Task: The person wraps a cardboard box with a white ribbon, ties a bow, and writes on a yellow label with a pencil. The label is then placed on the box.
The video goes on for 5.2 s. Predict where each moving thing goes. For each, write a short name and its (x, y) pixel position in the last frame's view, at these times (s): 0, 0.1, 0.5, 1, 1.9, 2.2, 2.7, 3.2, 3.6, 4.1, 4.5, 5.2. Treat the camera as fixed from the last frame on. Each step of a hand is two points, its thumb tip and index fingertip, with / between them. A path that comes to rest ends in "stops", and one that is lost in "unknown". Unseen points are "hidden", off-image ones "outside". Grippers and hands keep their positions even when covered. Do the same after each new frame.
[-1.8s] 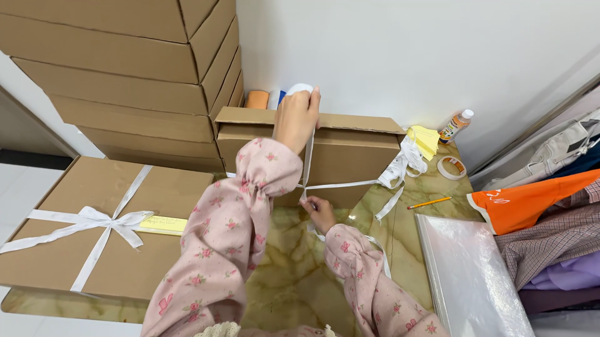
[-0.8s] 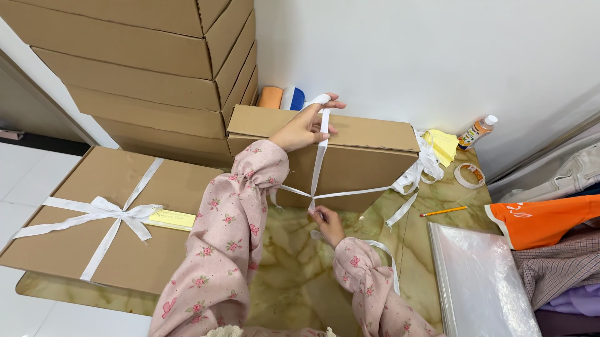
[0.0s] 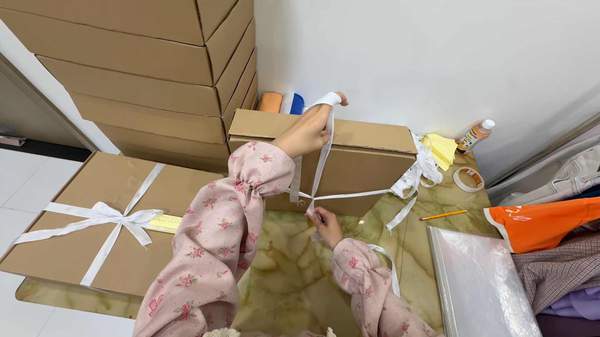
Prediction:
left hand: (329, 138)/(335, 99) (329, 139)/(335, 102) (326, 138)/(333, 102) (334, 130)/(335, 95) (329, 121)/(321, 99) (331, 125)/(311, 110) (329, 121)/(311, 92) (329, 121)/(320, 96) (323, 157)/(321, 114) (321, 156)/(322, 113) (325, 155)/(330, 112) (329, 152)/(341, 136)
right hand: (308, 212)/(307, 214) (308, 212)/(307, 215) (309, 211)/(307, 214) (308, 212)/(307, 214) (309, 200)/(305, 203) (306, 199)/(303, 202) (308, 201)/(305, 204) stops

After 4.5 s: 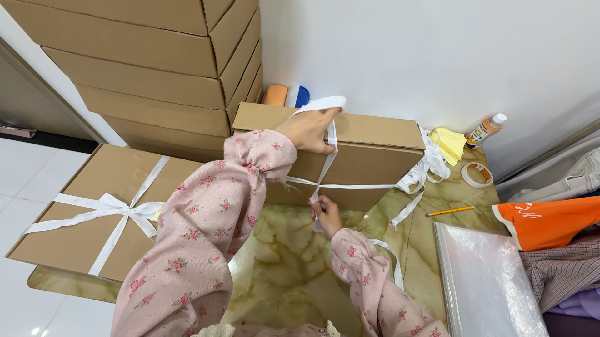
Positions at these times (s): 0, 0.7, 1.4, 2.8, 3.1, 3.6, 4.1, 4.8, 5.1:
brown cardboard box: (328, 159) (328, 159) (328, 159) (328, 159) (328, 159) (328, 170) (326, 174) (344, 167) (339, 182)
white ribbon: (319, 185) (317, 184) (316, 186) (317, 185) (316, 185) (317, 194) (317, 195) (320, 208) (303, 226)
left hand: (332, 151)/(338, 106) (336, 148)/(349, 131) (333, 122)/(335, 114) (325, 116)/(327, 112) (326, 115)/(322, 121) (339, 179)/(327, 133) (338, 181)/(327, 133) (284, 191)/(274, 151) (256, 211)/(259, 161)
right hand: (311, 200)/(308, 203) (311, 200)/(308, 203) (309, 202)/(306, 205) (312, 196)/(309, 199) (312, 196)/(309, 198) (316, 211)/(320, 214) (337, 229)/(333, 222) (395, 223)/(390, 219) (390, 232)/(383, 227)

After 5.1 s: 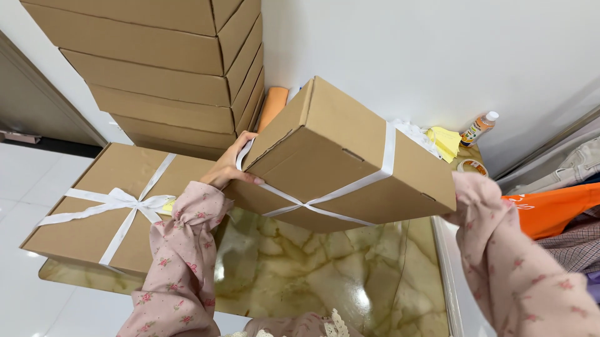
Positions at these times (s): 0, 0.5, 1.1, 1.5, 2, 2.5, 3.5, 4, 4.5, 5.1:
brown cardboard box: (337, 161) (327, 182) (313, 210) (313, 208) (319, 204) stops
white ribbon: (306, 205) (311, 210) (316, 193) (308, 202) (320, 206) (321, 203) (327, 209) stops
left hand: (263, 187)/(265, 143) (288, 194)/(290, 139) (307, 257)/(313, 231) (296, 259)/(305, 246) (308, 231)/(313, 220) (333, 173)/(342, 175) (271, 190)/(256, 181) (318, 237)/(315, 231) (323, 212)/(322, 212) (335, 154)/(329, 143)
right hand: (387, 212)/(380, 209) (356, 177)/(359, 179) (343, 165)/(345, 167) (333, 176)/(338, 176) (319, 201)/(317, 202) (325, 198)/(316, 203) (328, 208)/(321, 216) (327, 207)/(320, 215) (333, 198)/(325, 202) (327, 210)/(317, 215)

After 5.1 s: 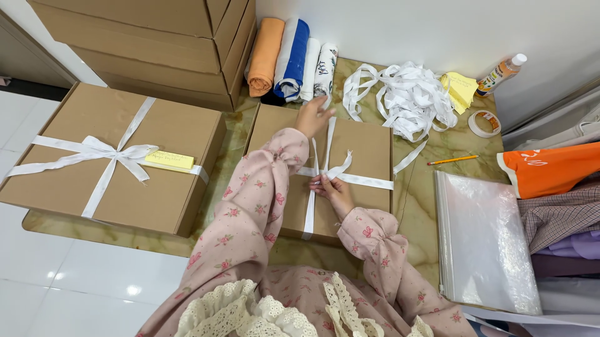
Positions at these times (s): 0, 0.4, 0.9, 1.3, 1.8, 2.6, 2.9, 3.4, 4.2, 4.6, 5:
white ribbon: (322, 174) (322, 174) (322, 176) (326, 174) (321, 172) (320, 166) (320, 163) (316, 163) (318, 159) (316, 162) (320, 167)
left hand: (335, 110)/(329, 97) (313, 191)/(308, 193) (316, 188)/(316, 188) (322, 162)/(319, 155) (325, 161)/(326, 164) (325, 160)/(326, 161) (311, 141)/(322, 159) (325, 152)/(322, 155) (327, 151)/(326, 152) (324, 149)/(324, 154) (326, 156)/(324, 157)
right hand: (324, 174)/(313, 178) (327, 172)/(316, 177) (333, 172)/(323, 177) (332, 172)/(323, 174) (321, 220)/(319, 213) (321, 136)/(326, 137) (320, 149)/(323, 151) (301, 218)/(304, 217) (321, 154)/(303, 159) (313, 162)/(306, 168) (377, 168)/(378, 175)

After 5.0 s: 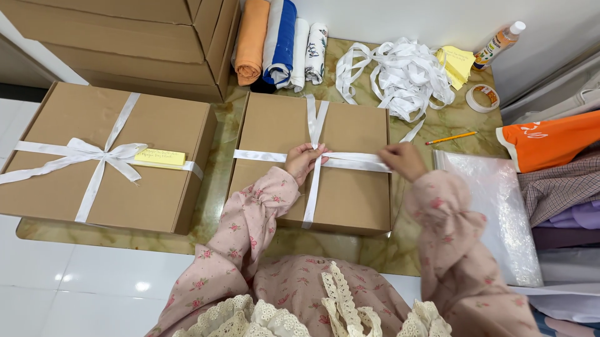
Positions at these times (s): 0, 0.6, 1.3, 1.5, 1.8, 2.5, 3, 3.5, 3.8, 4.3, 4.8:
left hand: (325, 145)/(322, 146) (326, 151)/(322, 149) (298, 147)/(283, 148) (293, 156)/(284, 156) (292, 164)/(288, 161) (260, 130)/(247, 112) (335, 105)/(333, 101) (318, 127)/(317, 120) (303, 157)/(293, 151) (265, 154)/(234, 143) (260, 140)/(245, 145)
right hand: (378, 154)/(380, 161) (326, 150)/(329, 149) (325, 161)/(333, 160) (326, 162)/(333, 158) (323, 160)/(320, 152) (333, 164)/(321, 162) stops

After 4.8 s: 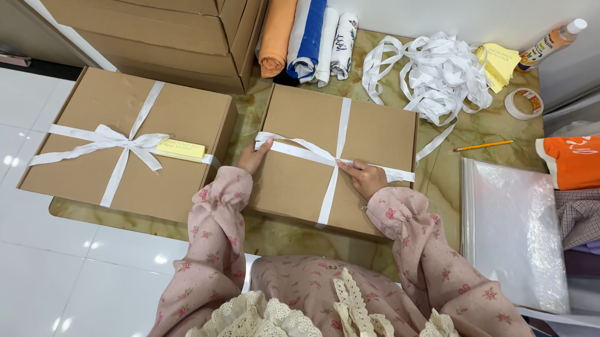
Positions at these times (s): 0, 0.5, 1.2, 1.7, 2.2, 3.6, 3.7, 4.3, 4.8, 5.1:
left hand: (274, 138)/(260, 141) (338, 151)/(324, 150) (321, 165)/(313, 165) (319, 166)/(317, 160) (325, 168)/(331, 170) (323, 142)/(321, 144) (322, 142)/(319, 143) (336, 145)/(333, 139) (343, 150)/(340, 152) (335, 150)/(336, 153)
right hand: (350, 171)/(336, 166) (350, 170)/(336, 165) (346, 166)/(335, 157) (352, 168)/(337, 166) (350, 166)/(339, 168) (349, 167)/(339, 169) (348, 167)/(341, 171) (348, 168)/(341, 172) (343, 164)/(336, 162) (347, 169)/(354, 164)

